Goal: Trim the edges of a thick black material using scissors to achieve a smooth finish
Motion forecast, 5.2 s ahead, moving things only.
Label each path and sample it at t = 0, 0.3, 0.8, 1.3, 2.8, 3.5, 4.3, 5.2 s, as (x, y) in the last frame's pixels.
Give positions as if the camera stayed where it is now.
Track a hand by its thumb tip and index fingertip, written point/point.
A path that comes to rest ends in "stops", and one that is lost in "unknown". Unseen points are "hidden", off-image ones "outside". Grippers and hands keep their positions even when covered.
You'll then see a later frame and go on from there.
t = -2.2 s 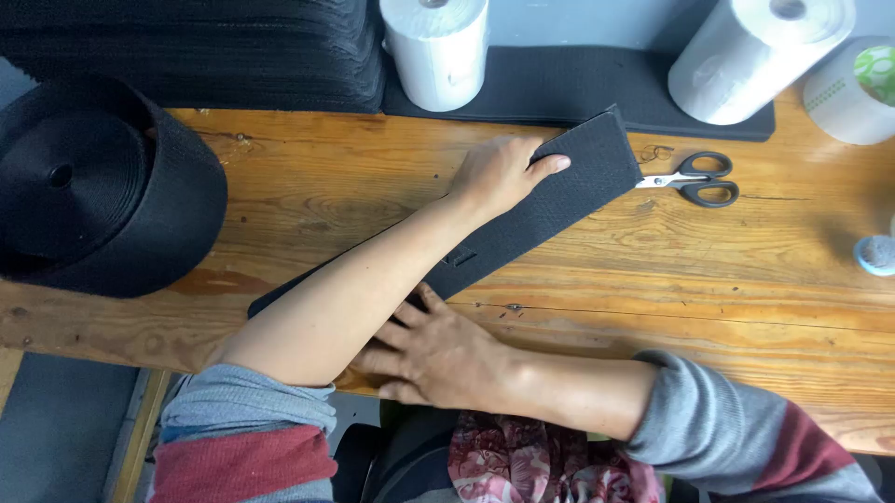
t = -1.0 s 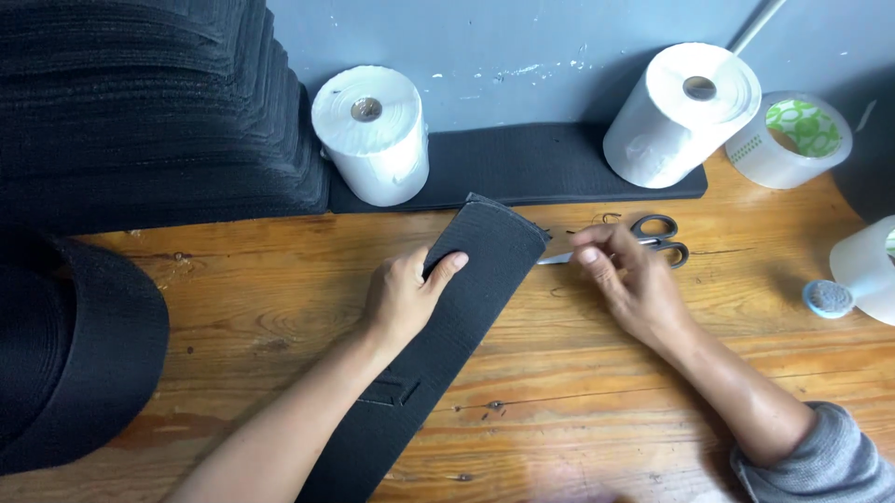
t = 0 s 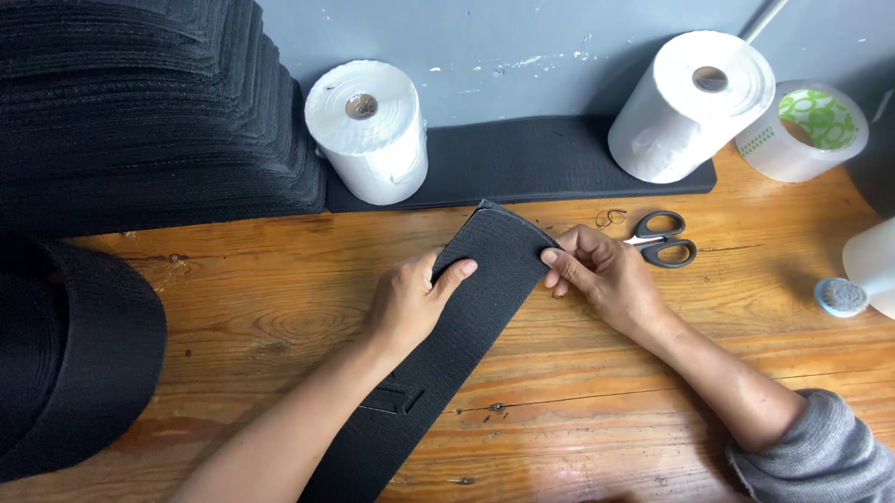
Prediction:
black-handled scissors: (643, 242) (643, 242) (625, 242) (625, 250) (626, 279) (615, 291) stops
left hand: (466, 257)/(449, 277) (461, 259)/(449, 269) (459, 263)/(446, 271) (455, 263)/(441, 271) (454, 267)/(434, 280) (454, 271)/(443, 268) (468, 282)/(451, 284) (465, 282)/(450, 283)
right hand: (545, 255)/(545, 263) (546, 252)/(546, 261) (669, 254)/(656, 240) (660, 263)/(649, 238) (628, 313)/(627, 305) (640, 332)/(634, 314) (621, 351)/(640, 312) (624, 344)/(647, 321)

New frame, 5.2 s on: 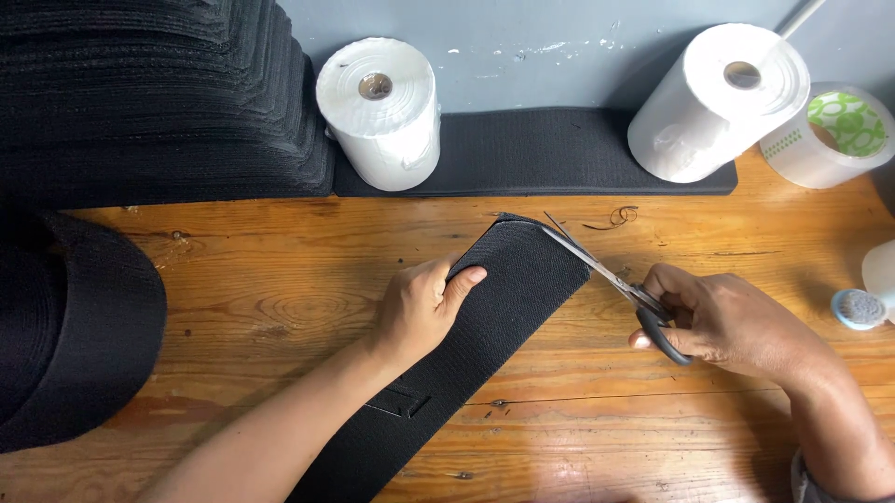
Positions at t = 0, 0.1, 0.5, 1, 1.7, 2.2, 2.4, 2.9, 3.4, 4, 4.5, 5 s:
black-handled scissors: (626, 291) (628, 290) (623, 288) (624, 288) (618, 283) (616, 282) (617, 282) (613, 280) (612, 281) (610, 277) (606, 270) (604, 273)
right hand: (635, 345)/(660, 323) (634, 345)/(659, 322) (624, 343)/(650, 316) (627, 340)/(653, 316) (624, 337)/(652, 311) (618, 339)/(647, 309) (619, 337)/(650, 310) (616, 339)/(642, 305) (615, 333)/(639, 305) (613, 331)/(641, 304) (612, 329)/(631, 295) (610, 325)/(633, 295)

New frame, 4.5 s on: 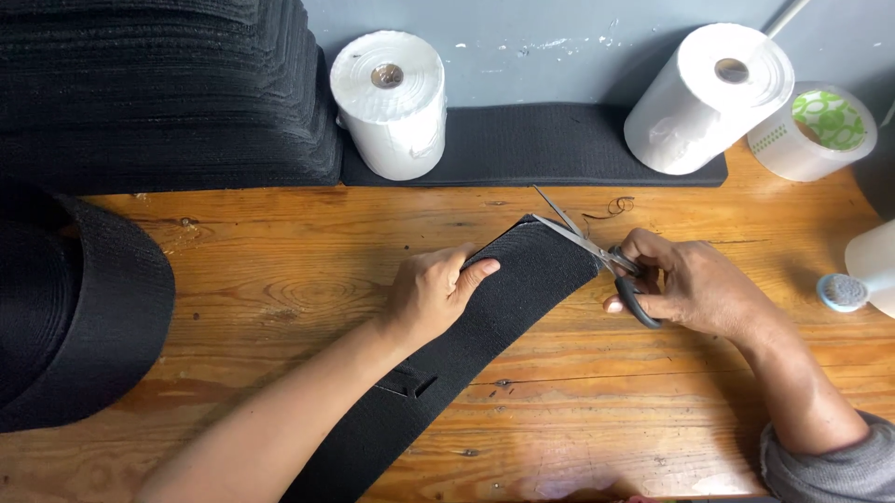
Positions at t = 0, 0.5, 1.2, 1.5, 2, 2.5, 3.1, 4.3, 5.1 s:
right hand: (610, 313)/(629, 281) (608, 309)/(630, 280) (605, 314)/(628, 282) (603, 311)/(629, 282) (604, 310)/(626, 272) (604, 306)/(623, 275) (603, 308)/(619, 264) (604, 305)/(620, 266) (604, 309)/(620, 271)

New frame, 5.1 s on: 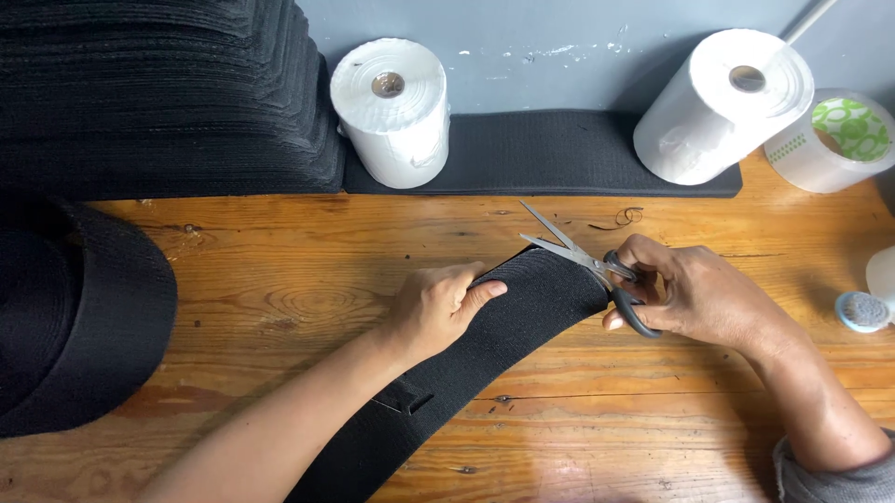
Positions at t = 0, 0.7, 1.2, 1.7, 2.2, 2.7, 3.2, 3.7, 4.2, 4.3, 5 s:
black-handled scissors: (598, 267) (595, 262) (603, 260) (643, 257) (673, 290) (636, 296) (655, 251) (646, 256) (622, 294) stops
left hand: (499, 286)/(472, 294) (498, 285)/(468, 294) (497, 284)/(469, 294) (489, 278)/(455, 293) (488, 278)/(463, 290) (483, 281)/(478, 274) (483, 273)/(478, 283) (484, 271)/(484, 270) (479, 277)/(470, 277) stops
right hand: (609, 325)/(626, 286) (601, 319)/(619, 281) (616, 296)/(625, 289) (636, 306)/(634, 286) (684, 337)/(663, 334) (649, 357)/(655, 321) (599, 301)/(614, 263) (587, 287)/(605, 264) (625, 361)/(646, 314) (628, 367)/(650, 320) (623, 366)/(649, 323)

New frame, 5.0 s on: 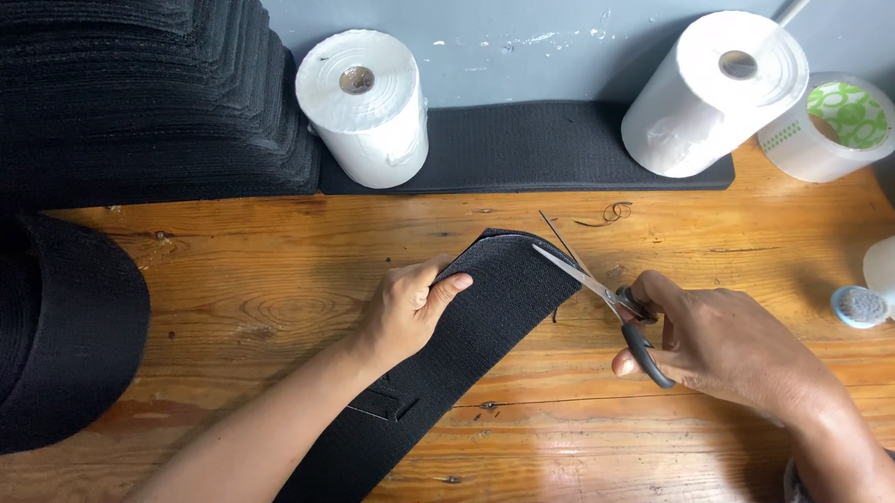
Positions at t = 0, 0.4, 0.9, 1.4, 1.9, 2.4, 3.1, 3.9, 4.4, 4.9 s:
right hand: (614, 368)/(641, 323) (612, 368)/(646, 327) (614, 361)/(655, 334) (606, 362)/(648, 326) stops

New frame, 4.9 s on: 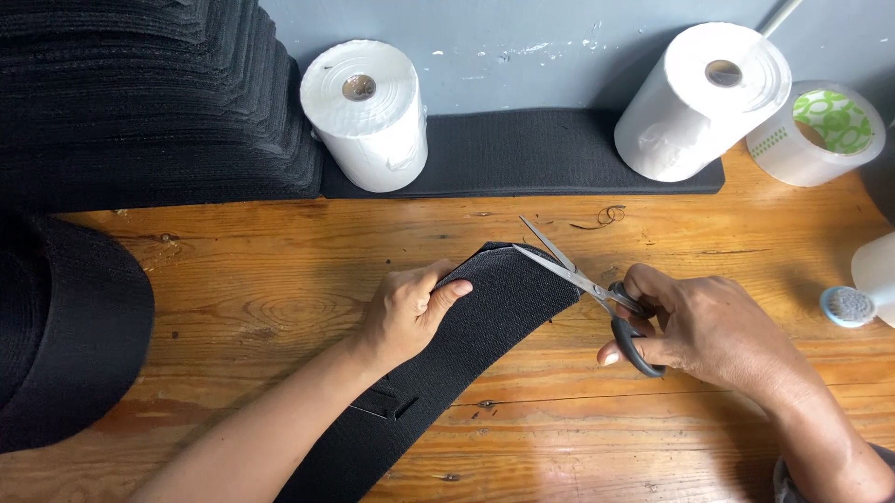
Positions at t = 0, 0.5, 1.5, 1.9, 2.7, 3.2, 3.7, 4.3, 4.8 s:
right hand: (601, 361)/(639, 324) (604, 358)/(645, 322) (598, 358)/(634, 318) (597, 356)/(621, 302) (618, 367)/(640, 313) (612, 366)/(639, 319) (610, 371)/(636, 321) (609, 366)/(652, 327) (607, 364)/(656, 328)

